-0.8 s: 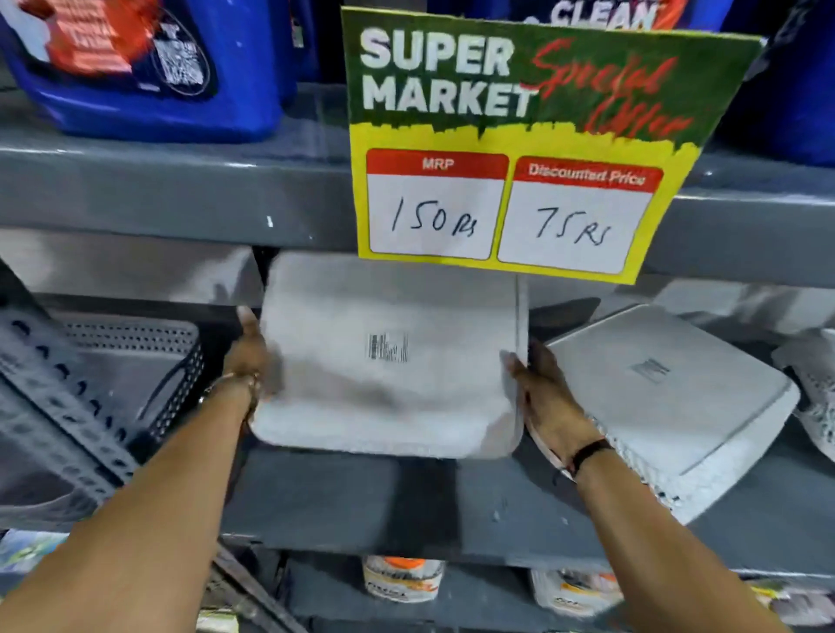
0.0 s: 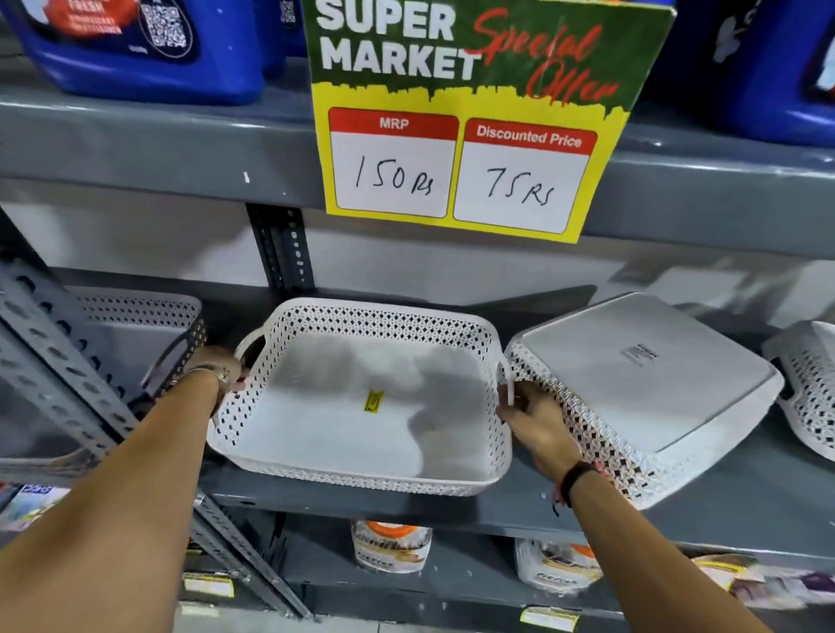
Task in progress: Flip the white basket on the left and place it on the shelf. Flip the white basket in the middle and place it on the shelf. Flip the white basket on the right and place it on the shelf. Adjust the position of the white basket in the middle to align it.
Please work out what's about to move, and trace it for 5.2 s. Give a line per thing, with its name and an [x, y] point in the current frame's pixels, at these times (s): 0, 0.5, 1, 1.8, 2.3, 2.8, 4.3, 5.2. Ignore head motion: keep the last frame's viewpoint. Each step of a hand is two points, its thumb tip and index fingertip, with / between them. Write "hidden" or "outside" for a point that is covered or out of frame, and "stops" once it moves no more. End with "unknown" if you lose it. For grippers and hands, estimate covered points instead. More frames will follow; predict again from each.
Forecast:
white perforated plastic basket: [365, 397] [319, 390] stops
white perforated plastic basket: [643, 388] [633, 392] [641, 393] [662, 424] [645, 420] stops
white perforated plastic basket: [809, 385] [809, 385] [809, 385] [809, 385] [809, 385] outside outside outside
left hand: [238, 370]/[237, 377] [494, 316]/[500, 343] [544, 342]/[528, 383] [531, 364]/[553, 377] [637, 338]/[610, 312] [825, 349]/[791, 356] [780, 353]/[749, 339] [530, 382]/[506, 363]
right hand: [496, 413]/[494, 395] [697, 302]/[696, 309] [725, 332]/[707, 336] [793, 402]/[778, 408] outside outside outside [792, 410]/[791, 375]

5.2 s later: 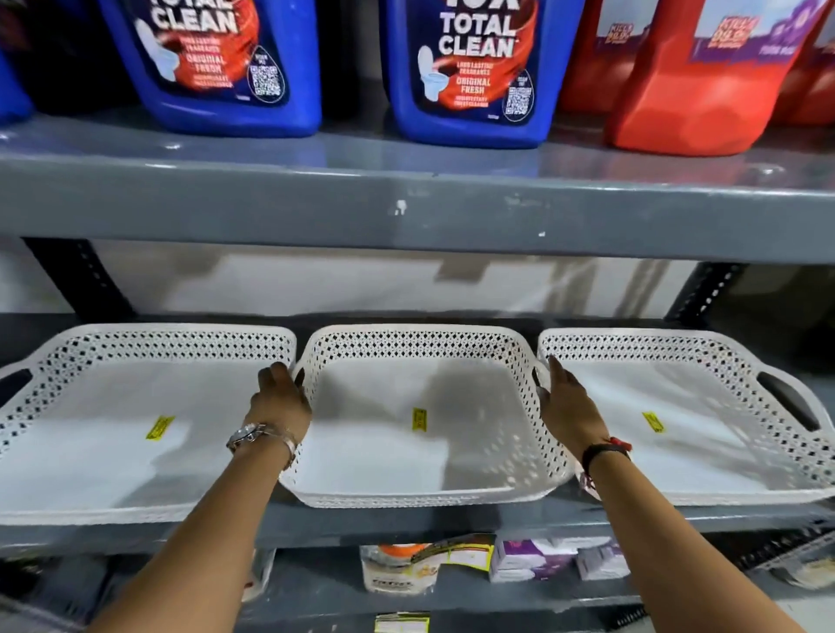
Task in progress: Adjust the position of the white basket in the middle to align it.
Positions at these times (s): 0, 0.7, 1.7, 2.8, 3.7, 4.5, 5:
white perforated plastic basket: [420, 415] [422, 390] [424, 421] [425, 427] stops
left hand: [295, 387]/[280, 369] [297, 373]/[299, 336] [285, 406]/[288, 363] [292, 409]/[296, 394] [284, 411]/[285, 364] stops
right hand: [544, 386]/[550, 354] [547, 369]/[536, 336] [560, 401]/[548, 358] [561, 402]/[549, 365] [562, 403]/[549, 367] stops

